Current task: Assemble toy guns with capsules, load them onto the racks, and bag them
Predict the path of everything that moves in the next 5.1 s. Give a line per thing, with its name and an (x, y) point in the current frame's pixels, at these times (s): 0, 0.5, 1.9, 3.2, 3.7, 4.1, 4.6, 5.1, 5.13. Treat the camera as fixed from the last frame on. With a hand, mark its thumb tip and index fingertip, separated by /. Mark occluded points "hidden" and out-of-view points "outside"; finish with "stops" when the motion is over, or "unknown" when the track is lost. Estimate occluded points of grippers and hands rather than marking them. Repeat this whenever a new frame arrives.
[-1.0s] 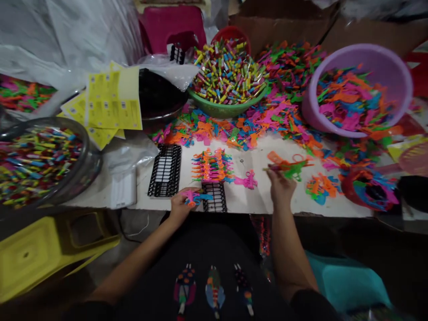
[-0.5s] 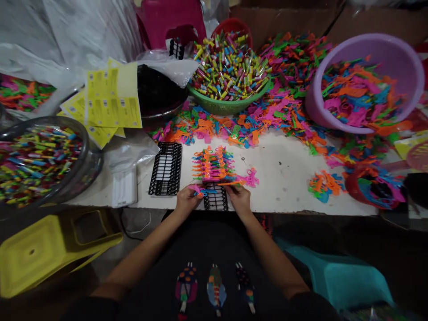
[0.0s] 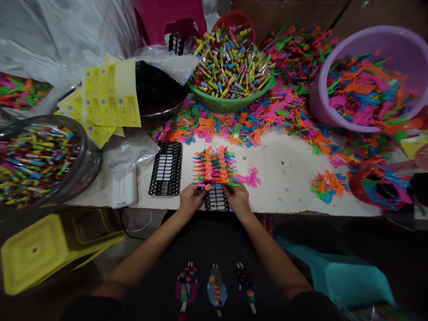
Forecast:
bunch of orange and green toy guns: (224, 184) (224, 181) (195, 189) (205, 192) (213, 188) (209, 183) hidden hidden hidden
blue toy gun: hidden hidden (253, 135) (226, 187) hidden hidden hidden hidden hidden
left hand: (207, 188)/(205, 185) (208, 187)/(204, 190) (195, 204)/(195, 197) (205, 192)/(202, 193) (210, 191)/(203, 194) (202, 190)/(197, 192) (181, 171)/(183, 171) (182, 166)/(184, 161) (182, 166)/(184, 160)
right hand: (223, 184)/(223, 184) (223, 186)/(221, 185) (245, 136)/(253, 137) (227, 190)/(226, 188) (225, 190)/(225, 189) (221, 184)/(218, 184) (200, 128)/(200, 116) (234, 90)/(235, 87) (229, 86)/(233, 81)

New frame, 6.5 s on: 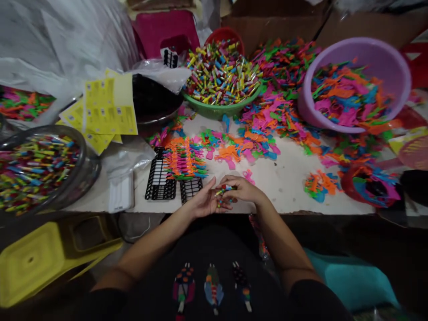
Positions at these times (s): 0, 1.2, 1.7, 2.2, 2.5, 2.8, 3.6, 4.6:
pink toy gun: (248, 177) (248, 177) (248, 177) (248, 177) (242, 180) (237, 182) (234, 188) (229, 178)
handful of colorful capsules: (224, 194) (219, 191) (224, 195) (217, 189) (215, 189) (215, 188) (217, 196) (212, 182)
left hand: (218, 177)/(234, 194) (223, 185)/(226, 184) (222, 189)/(231, 193) (227, 195)/(226, 192) (226, 192)/(225, 190) (226, 192)/(225, 191) (230, 199)/(229, 198) (222, 181)/(223, 183)
right hand: (223, 195)/(217, 192) (230, 186)/(226, 178) (236, 198)/(226, 192) (229, 189)/(226, 180) (240, 178)/(249, 172) (232, 187)/(241, 177) (234, 185)/(235, 190) (234, 180)/(233, 184)

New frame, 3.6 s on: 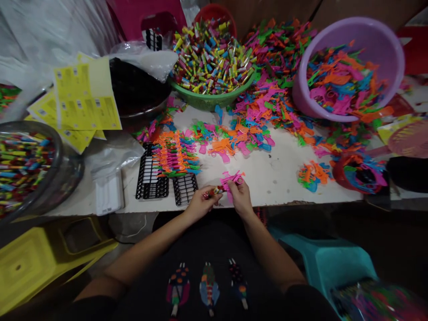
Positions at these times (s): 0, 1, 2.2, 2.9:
pink toy gun: (229, 183) (223, 173) (227, 178) (227, 178)
handful of colorful capsules: (212, 192) (206, 178) (204, 186) (206, 185)
left hand: (225, 195)/(224, 194) (216, 177)/(217, 178) (218, 183)/(217, 179) (216, 183)/(218, 179)
right hand: (229, 180)/(230, 185) (229, 175)/(228, 179) (254, 164)/(260, 173) (232, 161)/(238, 150)

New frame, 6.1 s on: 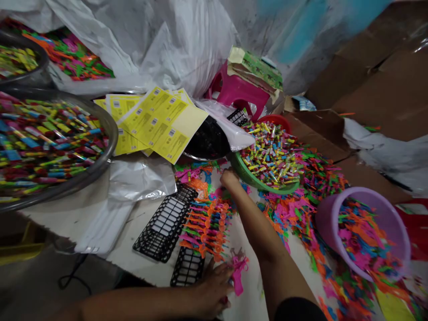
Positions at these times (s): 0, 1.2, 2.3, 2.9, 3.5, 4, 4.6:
handful of colorful capsules: hidden (226, 267) (224, 289) (225, 294) (222, 282) (226, 287) (222, 309)
left hand: (228, 309)/(236, 294) (236, 265)/(241, 261) (237, 310)/(231, 297) (238, 318)/(233, 303) (234, 304)/(230, 290) (238, 306)/(235, 298) outside/(233, 307)
right hand: (221, 176)/(222, 174) (235, 286)/(230, 254) (229, 200)/(228, 193) (237, 221)/(231, 215) (213, 173)/(211, 172) (234, 196)/(233, 193) (234, 194)/(232, 190)

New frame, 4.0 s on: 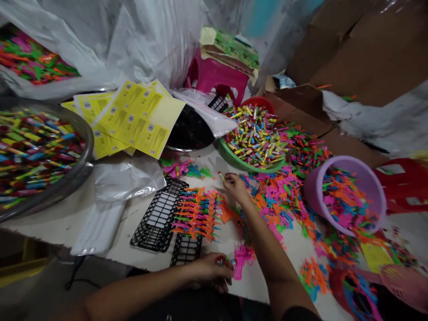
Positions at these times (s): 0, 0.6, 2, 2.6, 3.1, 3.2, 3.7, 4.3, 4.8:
handful of colorful capsules: (223, 263) (221, 281) (209, 281) (216, 270) (218, 266) (217, 267) (219, 277) stops
orange toy gun: (227, 212) (227, 212) (227, 212) (261, 212) (243, 261) (244, 261) (254, 262) (249, 259) (245, 266)
left hand: (235, 276)/(233, 270) (235, 292)/(231, 278) (224, 276)/(219, 272) (232, 279)/(227, 260) (233, 276)/(226, 262) (232, 274)/(227, 264) (236, 279)/(226, 273) (236, 288)/(232, 261) (231, 293)/(231, 267)
right hand: (224, 182)/(223, 179) (223, 179)/(221, 176) (241, 234)/(239, 226) (254, 218)/(251, 217) (240, 267)/(237, 275) (243, 268)/(239, 274) (252, 269)/(245, 271) (247, 263)/(244, 271) (243, 271)/(241, 282)

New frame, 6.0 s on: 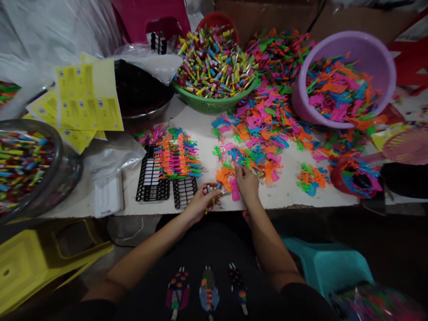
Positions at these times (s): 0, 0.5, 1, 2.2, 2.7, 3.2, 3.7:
handful of colorful capsules: (209, 192) (204, 191) (199, 190) (204, 189) (207, 192) (207, 192) (203, 192)
green toy gun: hidden (226, 165) (213, 179) (222, 183) (226, 175) (233, 176) hidden
left hand: (221, 191)/(219, 186) (213, 188)/(214, 184) (211, 187)/(209, 184) (217, 187)/(218, 181) (219, 191)/(220, 186) (218, 190)/(217, 186) (213, 189)/(215, 184)
right hand: (235, 166)/(234, 170) (223, 171)/(226, 164) (215, 179)/(219, 176) (228, 179)/(225, 185) (227, 177)/(229, 185) (233, 167)/(238, 178) (220, 144)/(219, 143)

